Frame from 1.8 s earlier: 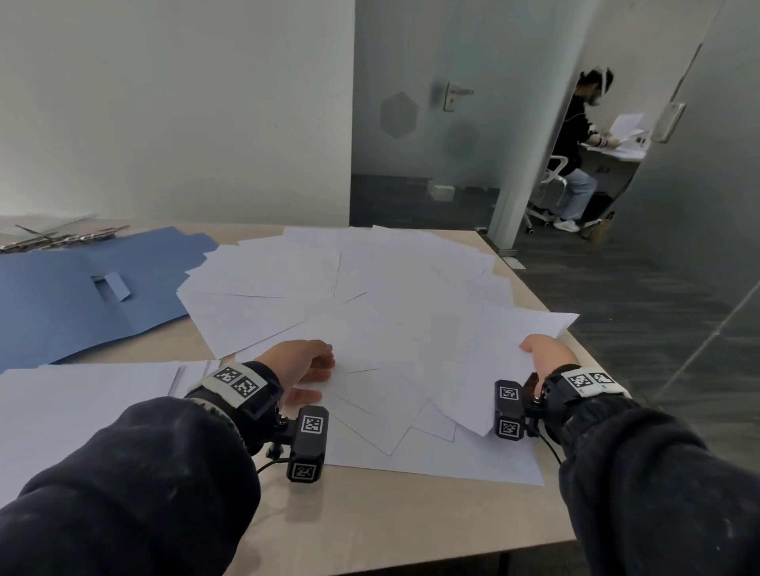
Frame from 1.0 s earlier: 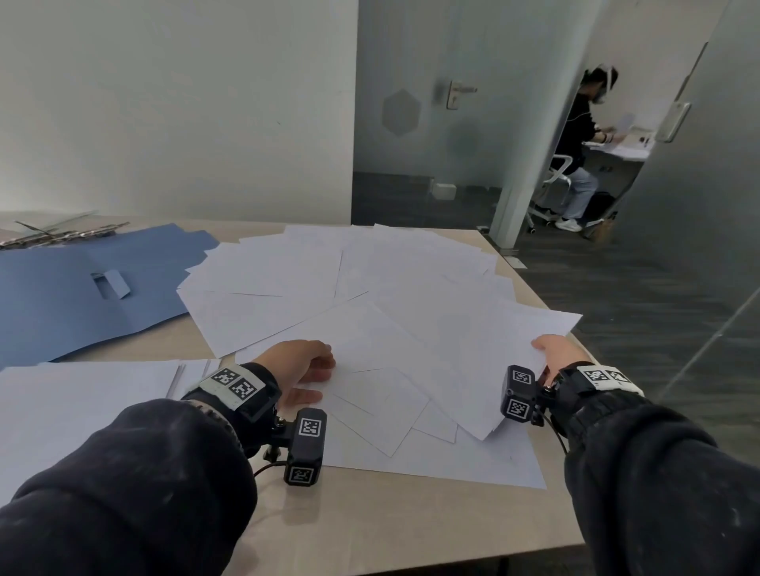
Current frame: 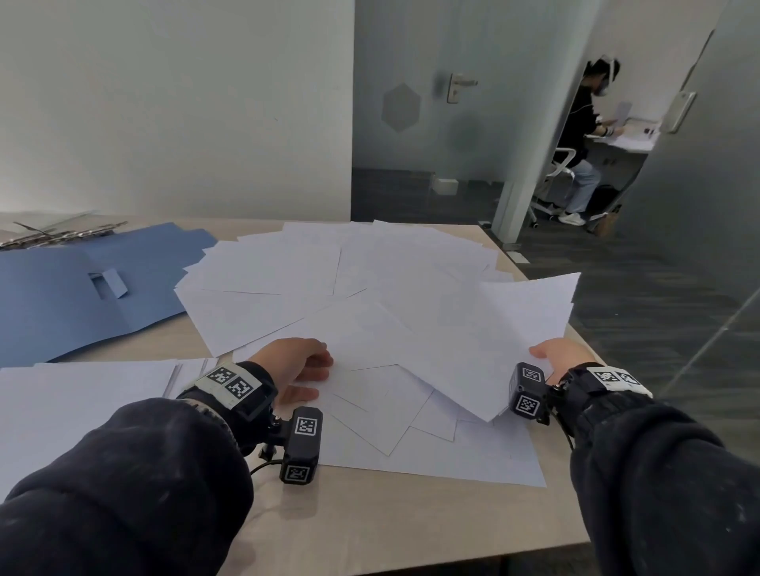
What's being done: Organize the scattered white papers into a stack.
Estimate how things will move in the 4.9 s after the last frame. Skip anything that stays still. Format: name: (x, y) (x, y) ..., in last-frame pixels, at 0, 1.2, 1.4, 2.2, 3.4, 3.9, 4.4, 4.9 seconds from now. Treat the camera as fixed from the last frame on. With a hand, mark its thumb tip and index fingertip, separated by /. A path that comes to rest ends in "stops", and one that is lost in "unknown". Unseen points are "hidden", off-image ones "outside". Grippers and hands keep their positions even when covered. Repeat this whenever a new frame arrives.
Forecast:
first bunch of white paper sheets: (475, 333) (576, 288) (542, 294) (429, 354) (410, 400) (409, 249) (409, 335) (416, 343)
left hand: (324, 347)/(329, 357) (331, 351)/(335, 361) (330, 341)/(331, 348) (294, 315)/(284, 314) (327, 371)/(319, 362) (297, 260)/(299, 244) (324, 329)/(323, 305) (328, 334)/(332, 323)
right hand: (538, 351)/(546, 346) (622, 389)/(637, 348) (599, 387)/(620, 350) (523, 356)/(511, 335) (475, 362)/(476, 348) (510, 264)/(506, 253) (490, 338)/(488, 324) (485, 350)/(484, 335)

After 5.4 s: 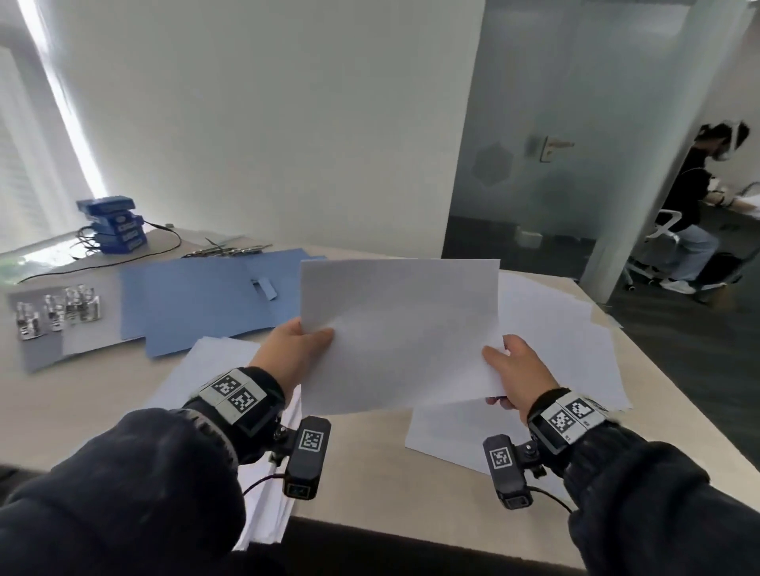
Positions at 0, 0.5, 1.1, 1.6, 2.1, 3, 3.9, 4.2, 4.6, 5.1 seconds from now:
first bunch of white paper sheets: (400, 333) (225, 375) (212, 435) (270, 376) stops
second bunch of white paper sheets: hidden hidden hidden hidden (520, 389) (520, 389) (520, 389) (522, 393) (516, 384) (505, 372)
left hand: (328, 332)/(335, 325) (112, 398)/(118, 372) (88, 445)/(97, 444) (230, 396)/(239, 399) (408, 375)/(418, 370) (450, 395)/(443, 367) (452, 397)/(443, 367) (452, 396)/(443, 366) (454, 395)/(444, 365) (453, 391)/(445, 357)
right hand: (486, 345)/(489, 341) (345, 348)/(330, 338) (307, 343)/(294, 340) (353, 359)/(350, 358) (527, 382)/(524, 382) (602, 385)/(600, 389) (595, 369)/(600, 383) (592, 371)/(591, 383) (557, 381)/(559, 392) (539, 387)/(544, 394)

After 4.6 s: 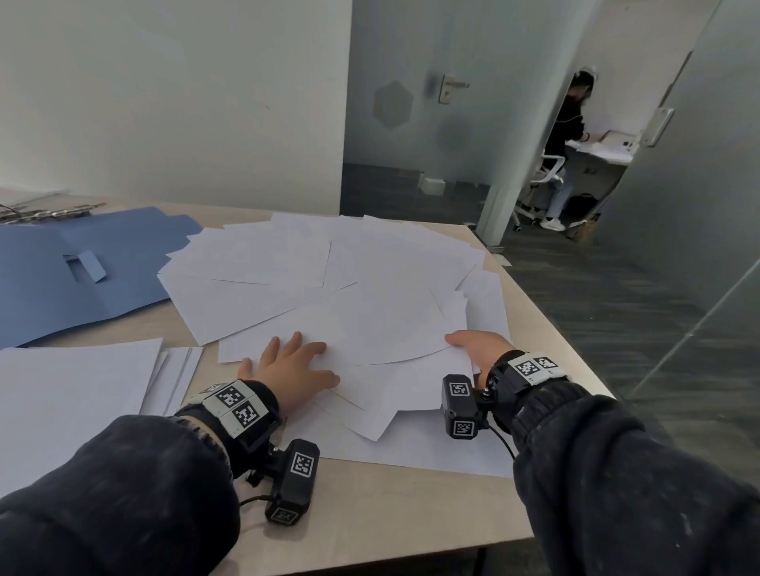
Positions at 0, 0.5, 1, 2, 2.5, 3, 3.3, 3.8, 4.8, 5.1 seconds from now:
second bunch of white paper sheets: (394, 362) (383, 349) (434, 373) (430, 417) (447, 442) (438, 402) (409, 425) (408, 419) (413, 410) (422, 357)
left hand: (336, 375)/(326, 340) (334, 371)/(326, 331) (332, 365)/(318, 330) (321, 373)/(312, 337) (350, 364)/(344, 346) (348, 359)/(342, 373) (324, 350)/(323, 363) (307, 359)/(312, 361) (344, 387)/(338, 406) (333, 345)/(303, 332)
right hand: (444, 340)/(447, 350) (427, 348)/(434, 353) (510, 363)/(522, 370) (505, 393)/(502, 383) (525, 395)/(514, 378) (515, 353)/(503, 343) (486, 369)/(476, 369) (494, 378)/(492, 386) (454, 373)/(455, 376) (480, 354)/(474, 346)

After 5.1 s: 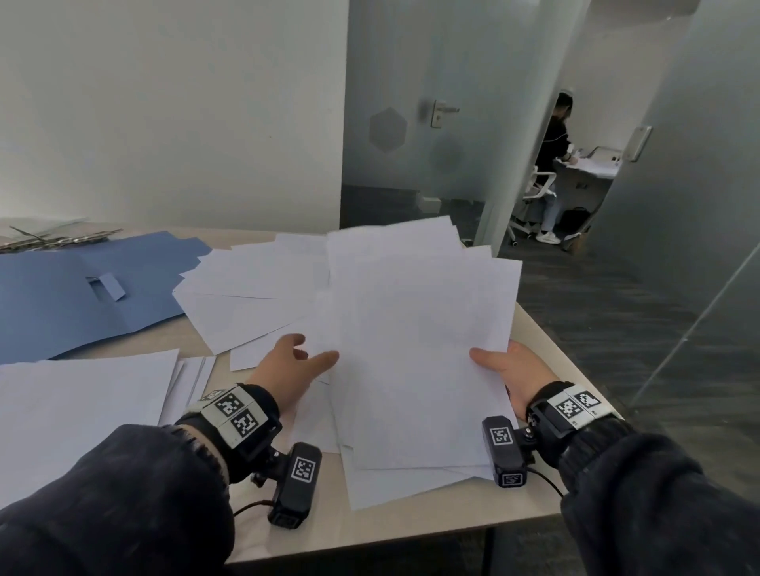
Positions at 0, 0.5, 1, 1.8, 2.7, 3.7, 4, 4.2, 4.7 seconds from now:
second bunch of white paper sheets: (416, 356) (400, 290) (410, 312) (333, 309) outside (150, 387) stops
left hand: (335, 349)/(307, 339) (338, 298)/(347, 273) (352, 316)/(345, 280) (278, 309)/(285, 286) outside (306, 378)/(315, 375) (346, 356)/(345, 338) (359, 368)/(339, 346) (354, 370)/(346, 347)
right hand: (470, 355)/(464, 349) (448, 321)/(446, 304) (446, 324)/(445, 305) (396, 308)/(384, 302) (113, 417)/(117, 425) (386, 366)/(380, 375) (475, 368)/(469, 368) (500, 358)/(496, 362) (498, 344)/(496, 351)

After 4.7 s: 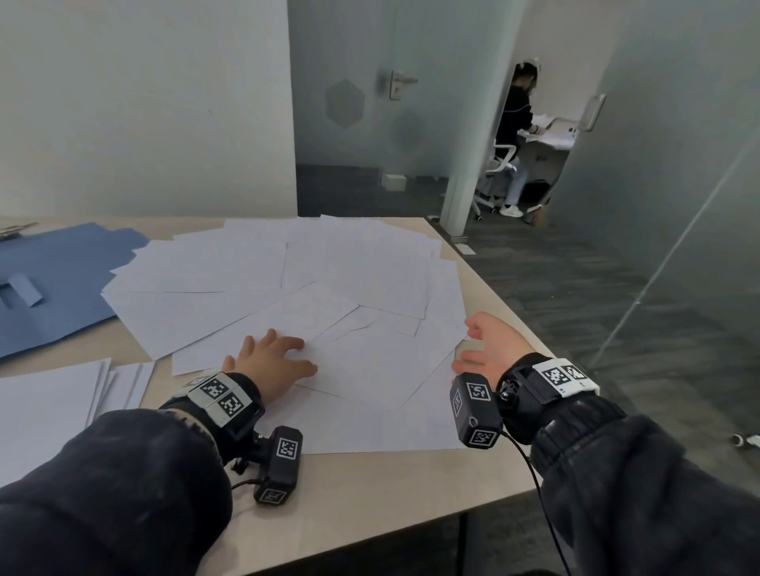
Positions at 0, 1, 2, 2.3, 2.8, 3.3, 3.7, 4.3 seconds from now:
third bunch of white paper sheets: (386, 398) (383, 377) (463, 377) (461, 365) (492, 332) (446, 297) (433, 290) (447, 284)
left hand: (313, 364)/(304, 340) (314, 363)/(308, 343) (308, 372)/(311, 349) (305, 369)/(305, 347) (308, 368)/(304, 349) (305, 372)/(302, 348) (297, 365)/(291, 352) (259, 337)/(217, 309)
right hand: (463, 325)/(461, 332) (425, 340)/(426, 349) (538, 368)/(545, 372) (527, 367)/(528, 366) (566, 352)/(563, 354) (504, 329)/(500, 330) (470, 330)/(468, 317) (481, 327)/(488, 309)

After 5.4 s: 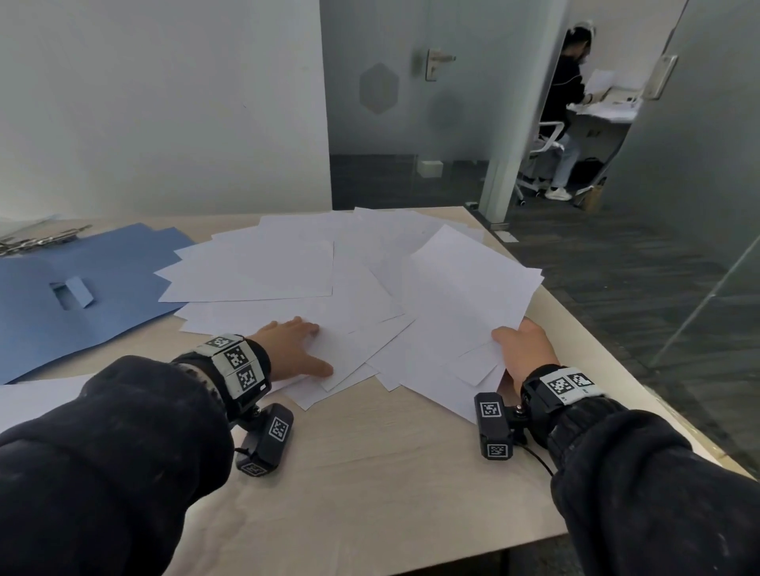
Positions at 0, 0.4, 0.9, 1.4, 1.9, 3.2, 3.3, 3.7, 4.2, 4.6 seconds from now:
third bunch of white paper sheets: (461, 321) (455, 310) (454, 313) (452, 315) (448, 305) (430, 358) (422, 368) (418, 402) (415, 385) (407, 392)
fourth bunch of white paper sheets: (332, 327) (342, 324) (347, 326) (349, 323) (347, 311) (349, 323) (365, 334) (388, 365) (386, 348) (385, 348)
left hand: (332, 364)/(314, 323) (325, 324)/(310, 294) (335, 294)/(304, 280) (318, 285)/(307, 288) (384, 307)/(366, 298) (374, 337)/(374, 348) (393, 350)/(388, 364) (418, 401)/(398, 348) (412, 413)/(390, 330) (447, 414)/(410, 324)
right hand: (498, 336)/(488, 331) (500, 332)/(492, 320) (498, 331)/(487, 320) (499, 331)/(486, 319) (498, 328)/(490, 314) (468, 364)/(454, 349) (457, 374)/(442, 359) (464, 352)/(439, 377) (455, 392)/(440, 378) (443, 391)/(432, 375)

